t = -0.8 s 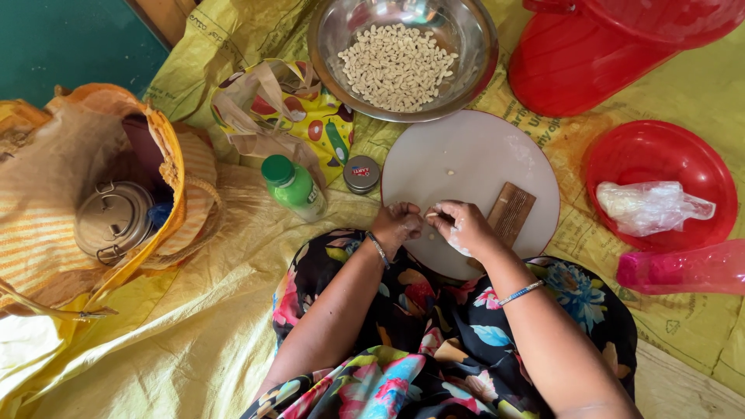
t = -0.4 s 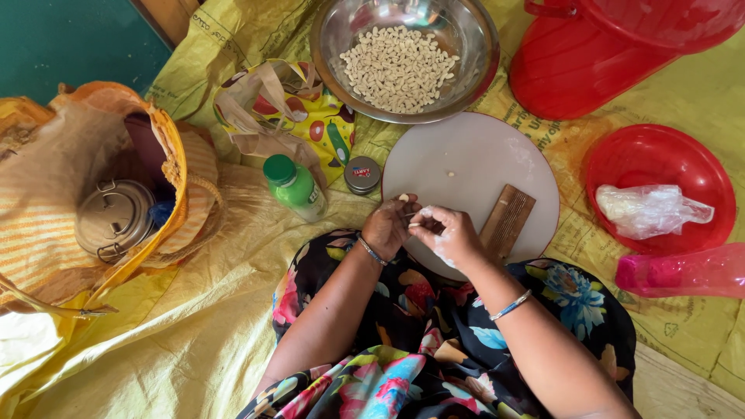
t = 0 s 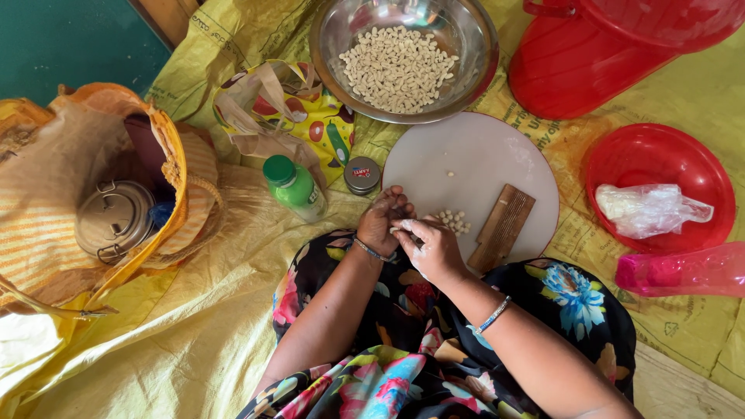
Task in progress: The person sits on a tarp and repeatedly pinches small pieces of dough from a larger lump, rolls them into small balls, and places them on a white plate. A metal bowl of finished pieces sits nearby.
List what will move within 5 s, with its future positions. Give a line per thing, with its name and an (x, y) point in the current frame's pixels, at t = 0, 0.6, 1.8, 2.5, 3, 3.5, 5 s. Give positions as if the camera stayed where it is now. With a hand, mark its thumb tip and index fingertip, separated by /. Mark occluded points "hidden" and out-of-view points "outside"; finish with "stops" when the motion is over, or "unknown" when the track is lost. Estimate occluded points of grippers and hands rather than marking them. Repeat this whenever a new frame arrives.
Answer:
small dough piece: (395, 229) hidden (433, 212) (407, 226) hidden hidden hidden
left hand: (392, 192)/(400, 190) (419, 208)/(420, 210) (405, 210)/(406, 203) (370, 184)/(402, 192) (346, 187)/(399, 188) (345, 188)/(401, 186) (395, 222)/(399, 209)
right hand: (398, 233)/(397, 222) (431, 211)/(431, 202) (433, 214)/(432, 213) (410, 229)/(410, 221) (404, 245)/(385, 210) (410, 250)/(383, 209) (464, 226)/(461, 213)

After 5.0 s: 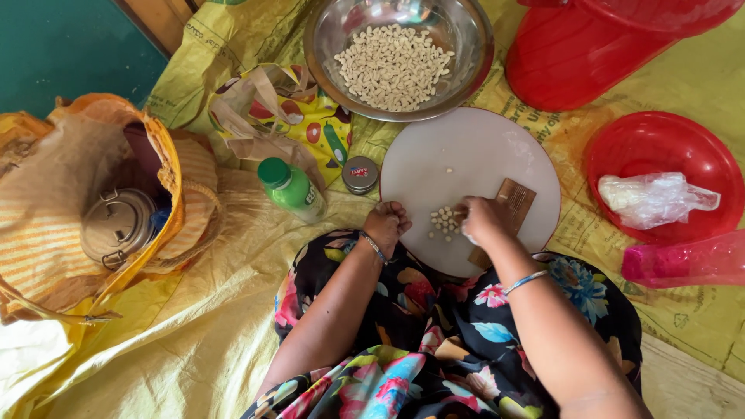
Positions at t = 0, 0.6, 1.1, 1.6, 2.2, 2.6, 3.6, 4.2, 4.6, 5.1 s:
left hand: (397, 221)/(400, 208) (398, 219)/(409, 211) (392, 190)/(420, 201) (419, 211)/(421, 206) (415, 205)/(421, 212) (419, 211)/(423, 216) (426, 215)/(430, 215) (347, 189)/(397, 177) (342, 196)/(390, 181) (350, 191)/(396, 181)
right hand: (465, 221)/(462, 209) (471, 215)/(473, 208) (427, 222)/(426, 210) (428, 212)/(430, 204) (426, 210)/(428, 206) (429, 214)/(430, 210) (429, 219)/(428, 207) (399, 242)/(385, 227) (405, 247)/(378, 211) (396, 243)/(381, 221)

